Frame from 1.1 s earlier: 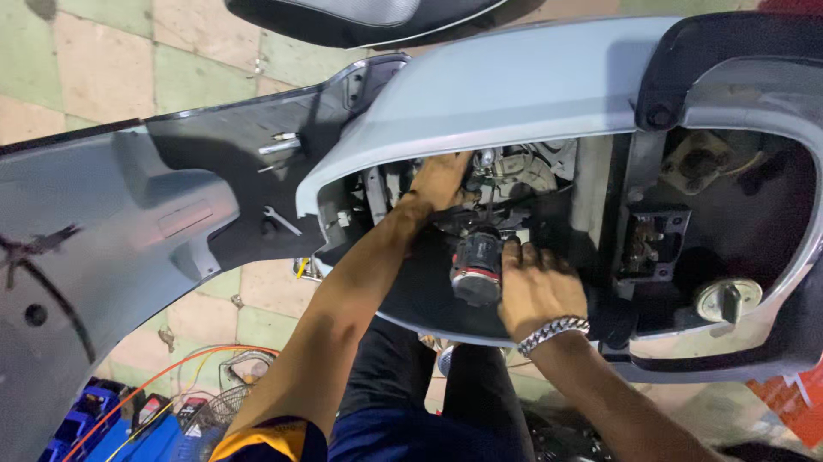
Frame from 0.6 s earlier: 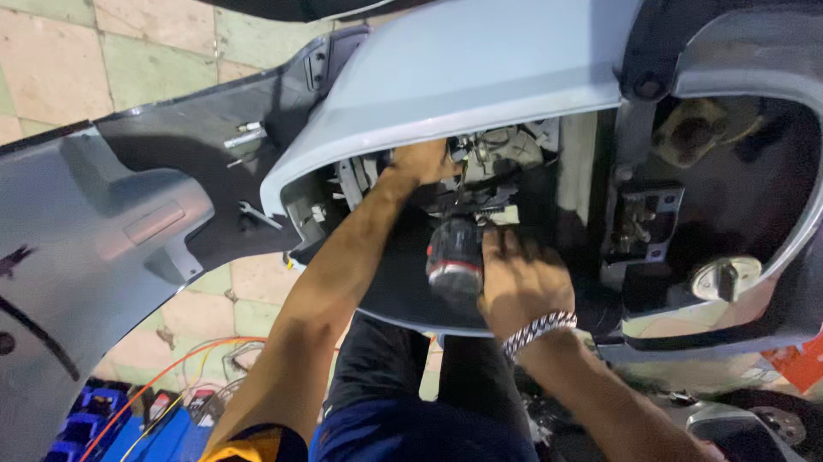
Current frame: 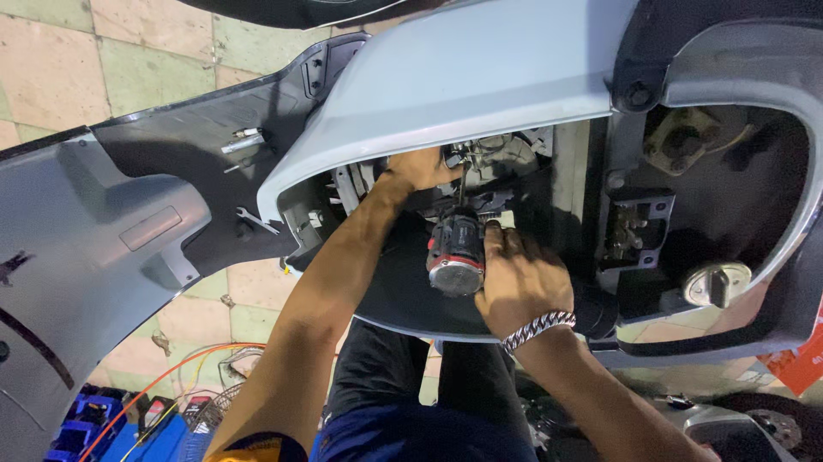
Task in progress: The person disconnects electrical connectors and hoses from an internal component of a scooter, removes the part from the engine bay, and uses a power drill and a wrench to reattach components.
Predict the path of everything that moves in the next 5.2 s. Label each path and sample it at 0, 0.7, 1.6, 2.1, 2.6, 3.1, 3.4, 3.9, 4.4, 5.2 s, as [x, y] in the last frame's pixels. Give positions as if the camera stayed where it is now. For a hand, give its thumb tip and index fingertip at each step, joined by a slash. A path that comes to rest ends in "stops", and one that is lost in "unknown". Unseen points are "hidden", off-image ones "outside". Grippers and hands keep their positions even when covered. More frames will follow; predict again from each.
black and red cordless drill: [457, 253] [456, 249] [431, 238] [424, 231] [453, 281] [416, 420] [295, 372] [257, 193] stops
left hand: [460, 175]/[448, 125] [464, 176]/[454, 123] [459, 176]/[449, 129] [461, 174]/[455, 129] [460, 175]/[448, 121] [393, 447]/[381, 371] [335, 390]/[318, 367] [282, 221]/[257, 211] [329, 275]/[322, 261] [358, 249]/[349, 234]
right hand: [482, 289]/[499, 226] [481, 288]/[498, 223] [466, 261]/[475, 240] [464, 239]/[468, 239] [493, 313]/[501, 285] [444, 428]/[442, 371] outside/[327, 385] [485, 246]/[498, 221] [512, 171]/[500, 164] [465, 163]/[466, 162]

